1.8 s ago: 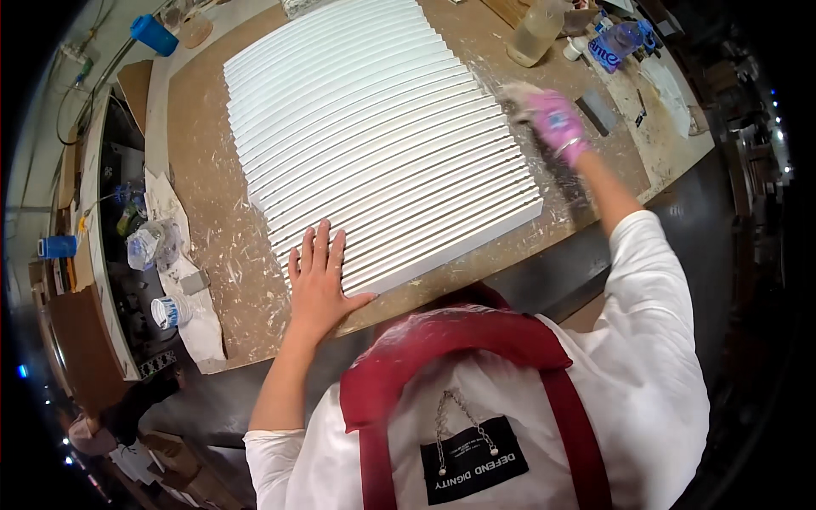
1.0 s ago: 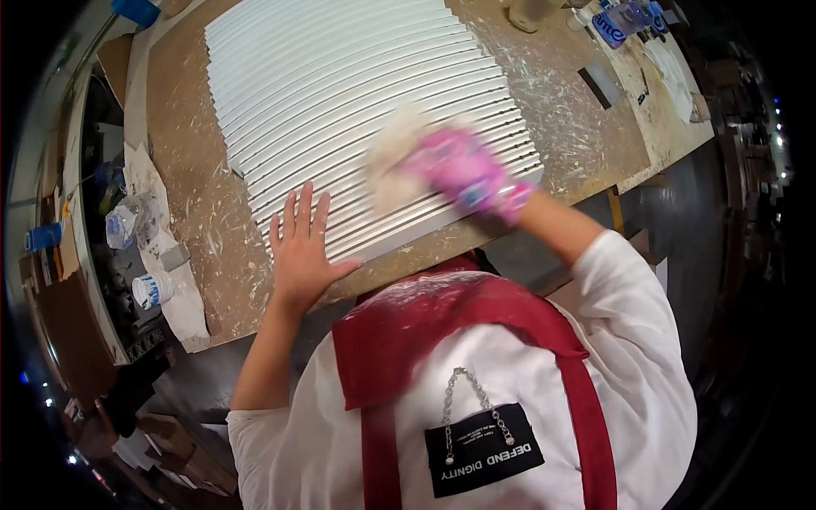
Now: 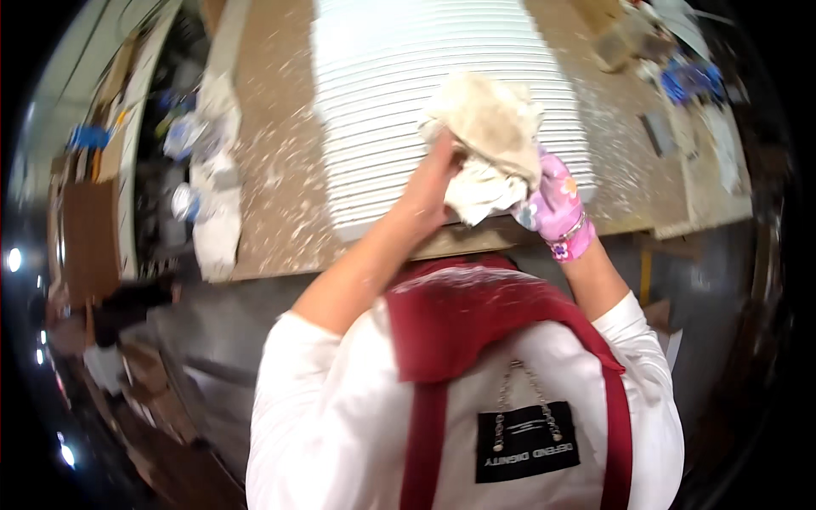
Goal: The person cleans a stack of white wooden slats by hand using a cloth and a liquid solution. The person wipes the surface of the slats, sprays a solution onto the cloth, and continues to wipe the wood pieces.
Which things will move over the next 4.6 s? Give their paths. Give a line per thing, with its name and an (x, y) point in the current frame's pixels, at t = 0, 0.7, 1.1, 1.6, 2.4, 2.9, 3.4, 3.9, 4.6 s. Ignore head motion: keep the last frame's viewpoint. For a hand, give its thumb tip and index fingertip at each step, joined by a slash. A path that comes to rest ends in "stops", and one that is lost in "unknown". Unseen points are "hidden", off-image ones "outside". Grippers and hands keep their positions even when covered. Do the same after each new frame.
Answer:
cream wiping cloth: (485, 140) (294, 165) (323, 152) (365, 95) (398, 43) (330, 42) (288, 36) (271, 55) outside
left hand: (447, 131)/(463, 123) (330, 178)/(311, 159) (360, 147)/(350, 131) (377, 110)/(375, 84) (421, 64)/(424, 39) (371, 59)/(366, 58) (317, 43)/(312, 54) (293, 59)/(291, 68) (381, 6)/outside
right hand: (546, 176)/(522, 145) (517, 207)/(515, 145) (518, 205)/(516, 146) (516, 105)/(520, 70) (507, 96)/(510, 57) (495, 97)/(498, 55) (493, 73)/(497, 33) (486, 48)/(489, 21) (473, 38)/(474, 9)

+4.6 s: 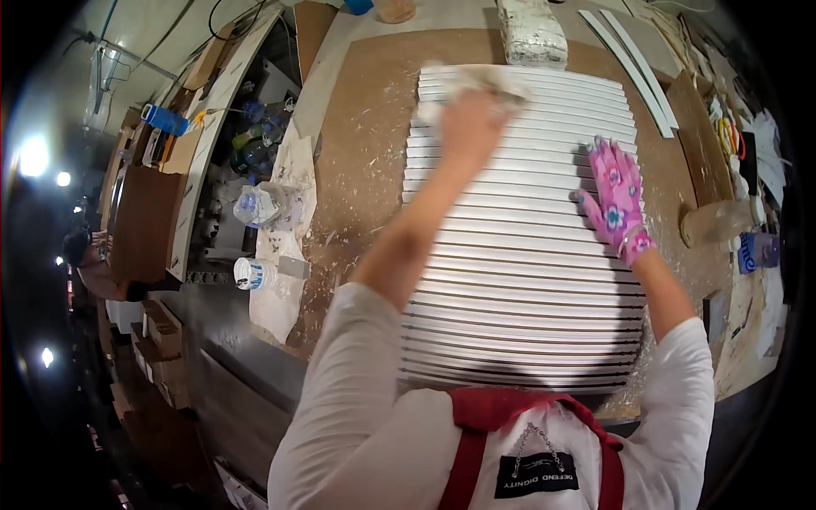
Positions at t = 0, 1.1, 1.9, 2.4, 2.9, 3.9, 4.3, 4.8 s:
cream wiping cloth: (469, 92) (457, 61) (408, 68) (523, 55) (658, 99) (628, 75) (667, 117) (612, 111)
left hand: (496, 122)/(481, 105) (479, 89)/(471, 84) (402, 81)/(395, 73) (461, 70)/(453, 55) (461, 81)/(459, 67) (476, 86)/(470, 64) (515, 119)/(508, 91) unknown
right hand: (582, 189)/(593, 152) (578, 127)/(589, 94) (570, 103)/(580, 82) (529, 59)/(526, 39) (655, 91)/(654, 89) (628, 84)/(631, 96) (657, 115)/(657, 115) (621, 134)/(627, 139)

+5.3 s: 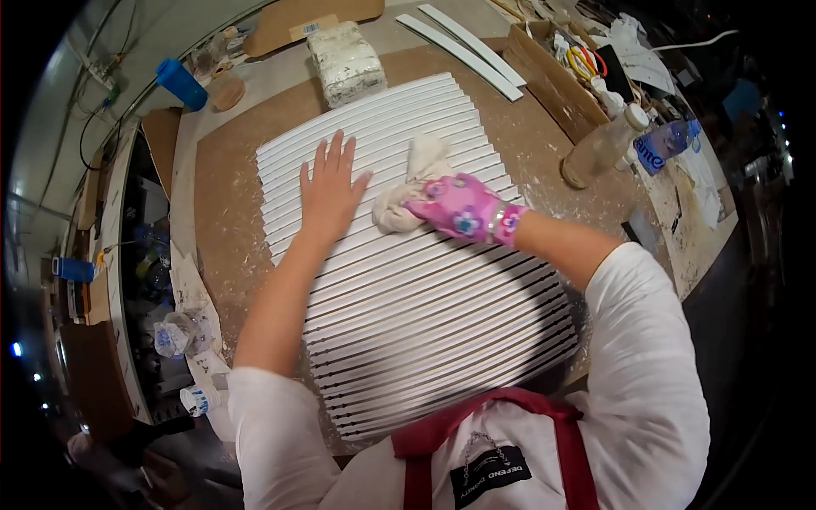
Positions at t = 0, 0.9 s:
cream wiping cloth: (413, 189) (484, 188)
left hand: (363, 183)/(345, 147) (361, 240)/(339, 205)
right hand: (438, 199)/(427, 192) (518, 201)/(512, 203)

